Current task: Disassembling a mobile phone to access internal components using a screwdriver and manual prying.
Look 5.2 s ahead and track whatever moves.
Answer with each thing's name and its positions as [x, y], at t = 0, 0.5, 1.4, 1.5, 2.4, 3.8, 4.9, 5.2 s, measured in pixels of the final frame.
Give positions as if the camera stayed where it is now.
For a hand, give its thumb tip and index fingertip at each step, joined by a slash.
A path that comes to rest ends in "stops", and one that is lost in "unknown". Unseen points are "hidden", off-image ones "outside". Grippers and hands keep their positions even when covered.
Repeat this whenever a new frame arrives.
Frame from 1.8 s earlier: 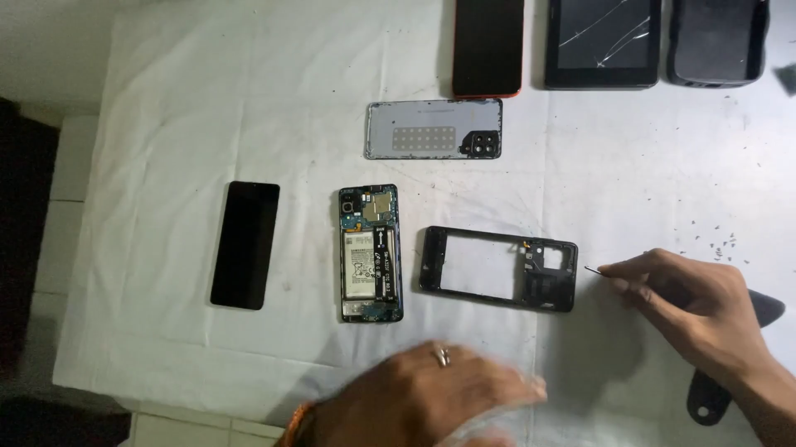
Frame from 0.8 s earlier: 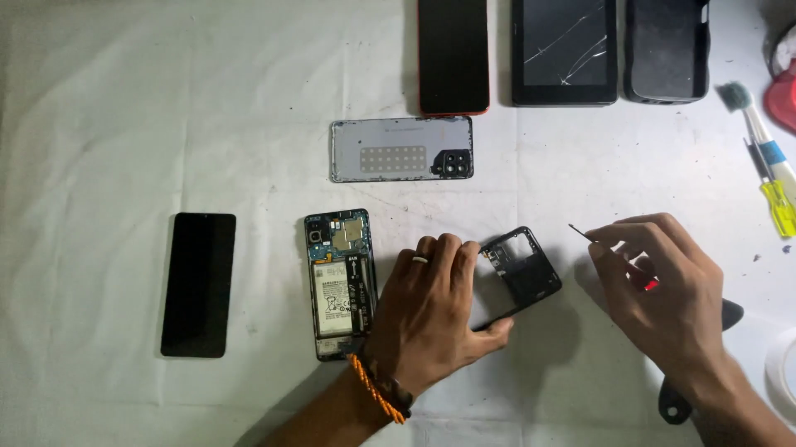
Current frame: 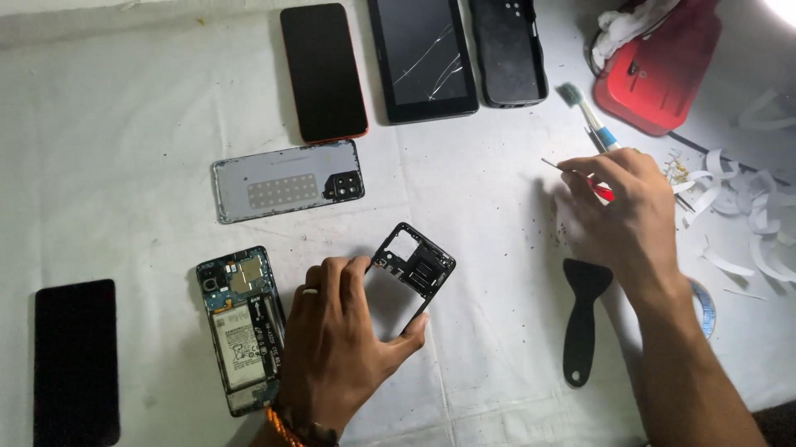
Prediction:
red-handled screwdriver: [588, 183] [541, 176] [555, 182] stops
black phone midframe: [388, 296] [391, 296] [446, 262] [451, 258] [433, 309] [412, 311] stops
opened phone body with battery: [244, 330] [244, 330] [256, 329] [275, 324] [404, 312] stops
left hand: [423, 315]/[366, 263] [428, 313]/[361, 269] [286, 303]/[196, 258] [305, 297]/[216, 252] [361, 301]/[369, 250] [380, 299]/[370, 251] [380, 298]/[364, 242] [378, 299]/[364, 241]
right hand: [565, 179]/[566, 168] [514, 198]/[510, 185] [497, 237]/[479, 215] [505, 233]/[487, 209] [461, 260]/[434, 232] [440, 266]/[428, 227] [432, 265]/[428, 235] [434, 262]/[430, 235]

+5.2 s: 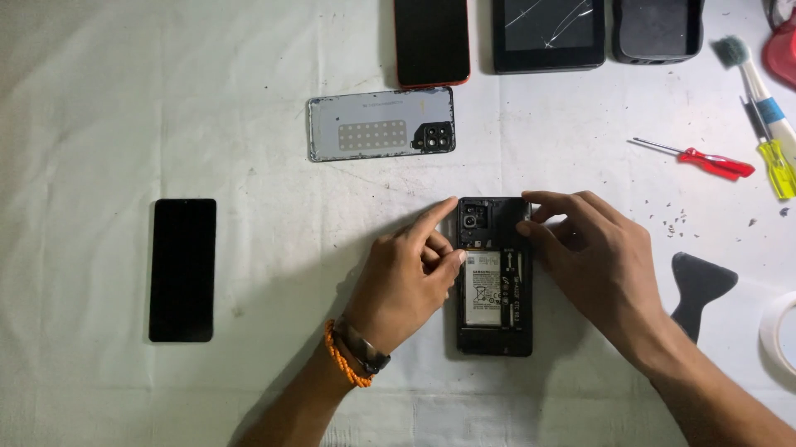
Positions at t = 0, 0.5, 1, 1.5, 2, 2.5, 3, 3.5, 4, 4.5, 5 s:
black phone midframe: [495, 276] [494, 275] [496, 275] [491, 278] [494, 282] [500, 280] [506, 253] [516, 238] [486, 209] [531, 189] [530, 183]
opened phone body with battery: [494, 276] [494, 275] [496, 275] [491, 278] [494, 282] [500, 280] [506, 253] [516, 238] [486, 209] [531, 189] [530, 183]
left hand: [461, 257]/[455, 196] [467, 275]/[470, 197] [470, 364]/[477, 209] [458, 329]/[478, 211] [469, 361]/[480, 215] [517, 354]/[465, 257] [513, 317]/[454, 219] [482, 231]/[479, 238] [447, 209]/[455, 206] [479, 238]/[450, 170] [508, 264]/[490, 249]
right hand: [526, 229]/[527, 199] [524, 256]/[523, 200] [527, 371]/[512, 219] [515, 365]/[498, 222] [520, 362]/[516, 216] [552, 235]/[546, 183] [543, 250]/[524, 230] [550, 237]/[539, 219] [543, 245]/[505, 223] [559, 242]/[534, 234] [554, 237]/[531, 228]

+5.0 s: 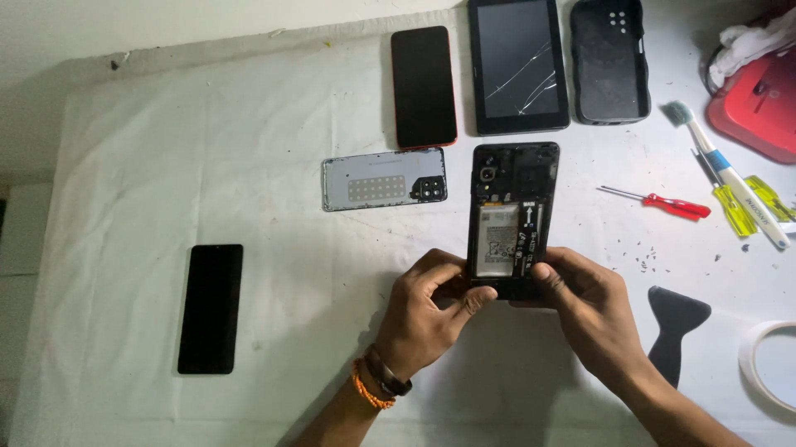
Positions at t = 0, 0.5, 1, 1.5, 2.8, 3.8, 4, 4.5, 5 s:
black phone midframe: [511, 223] [498, 221] [455, 275] [444, 288] [497, 220] [518, 267] [515, 276] [487, 295] [520, 269]
opened phone body with battery: [511, 223] [498, 221] [455, 275] [444, 288] [497, 220] [518, 267] [515, 276] [487, 295] [520, 269]
left hand: [494, 293]/[480, 281] [488, 291]/[473, 286] [415, 244]/[408, 244] [420, 244]/[420, 236] [466, 272]/[471, 261] [482, 282]/[478, 271] [462, 269]/[455, 244] [447, 260]/[451, 257] [480, 300]/[481, 284]
right hand: [536, 270]/[517, 263] [508, 296]/[505, 243] [517, 333]/[501, 282] [491, 337]/[478, 295] [529, 278]/[518, 237] [556, 262]/[541, 270] [550, 268]/[535, 274] [521, 285]/[508, 293] [556, 255]/[535, 269]

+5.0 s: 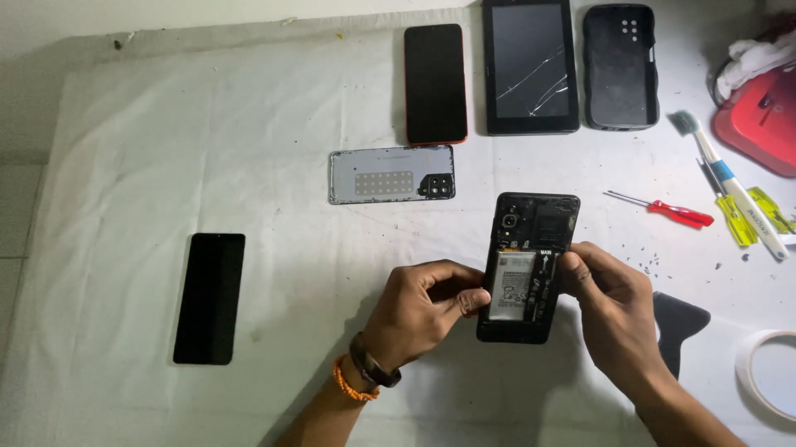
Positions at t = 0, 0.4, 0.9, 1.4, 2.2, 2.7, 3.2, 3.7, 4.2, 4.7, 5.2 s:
black phone midframe: [527, 268] [536, 254] [527, 239] [509, 221] [505, 264] [503, 270] [507, 283] stops
opened phone body with battery: [527, 268] [536, 254] [527, 239] [509, 221] [505, 264] [503, 270] [507, 283] stops
left hand: [487, 298]/[487, 282] [482, 294]/[474, 239] [482, 299]/[474, 297] [475, 284]/[470, 279] [488, 322]/[474, 288] [515, 346]/[466, 283] [480, 406]/[459, 370] unknown
right hand: [564, 256]/[542, 269] [578, 249]/[551, 258] [594, 235]/[564, 213] [548, 282]/[530, 269] [540, 307]/[538, 316] [533, 315]/[535, 326] [538, 320]/[541, 331] [537, 322]/[539, 334] [536, 324]/[535, 336] [536, 330]/[545, 349] [540, 327]/[556, 350]

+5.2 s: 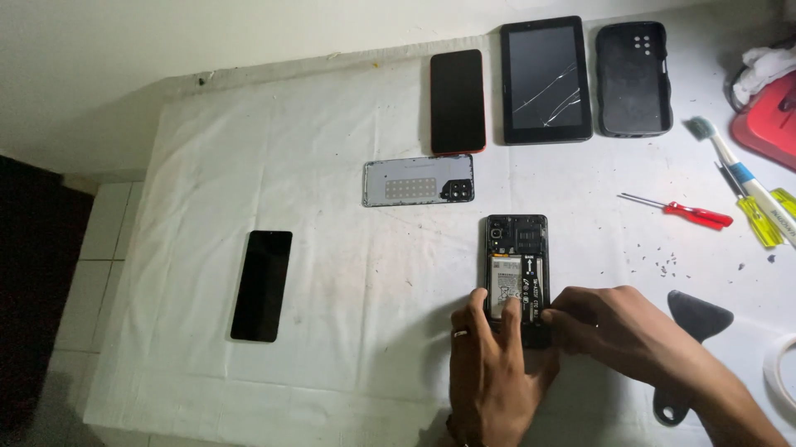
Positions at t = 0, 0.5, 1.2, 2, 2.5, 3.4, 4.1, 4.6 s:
left hand: [556, 348]/[514, 300] [559, 342]/[516, 301] [495, 281]/[495, 246] [502, 283]/[498, 246] [508, 287]/[494, 246] [501, 288]/[495, 245] [496, 279]/[498, 244] [500, 290]/[496, 244]
right hand: [547, 317]/[564, 341] [558, 299]/[585, 337] [569, 267]/[578, 280] [568, 266]/[586, 282] [568, 267]/[582, 281] [564, 267]/[575, 281] stops

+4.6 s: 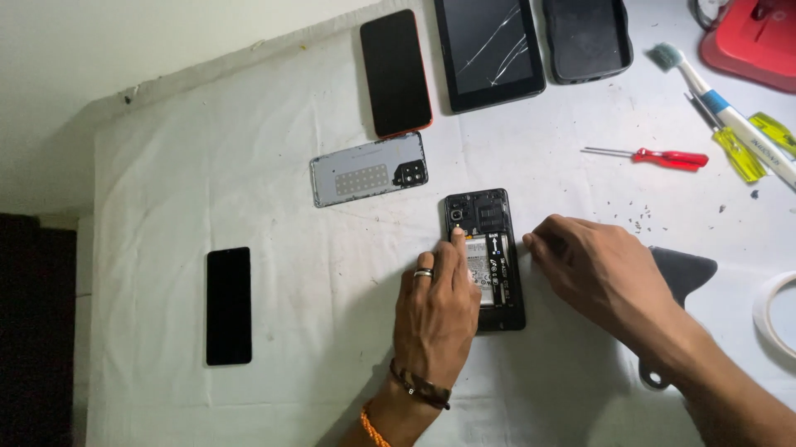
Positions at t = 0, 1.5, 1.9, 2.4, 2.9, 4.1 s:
phone back cover, black outside and gray inside: [369, 170] [369, 170] [369, 170] [365, 169] [346, 172] [485, 231]
left hand: [469, 275]/[456, 229] [445, 266]/[456, 230] [402, 239]/[412, 212] [376, 200]/[356, 134] [341, 194]/[345, 173] [449, 250]/[436, 216]
right hand: [532, 240]/[548, 253] [531, 242]/[546, 253] [532, 239]/[543, 249] [538, 227]/[543, 236] [534, 229]/[538, 232] [517, 244]/[517, 236]

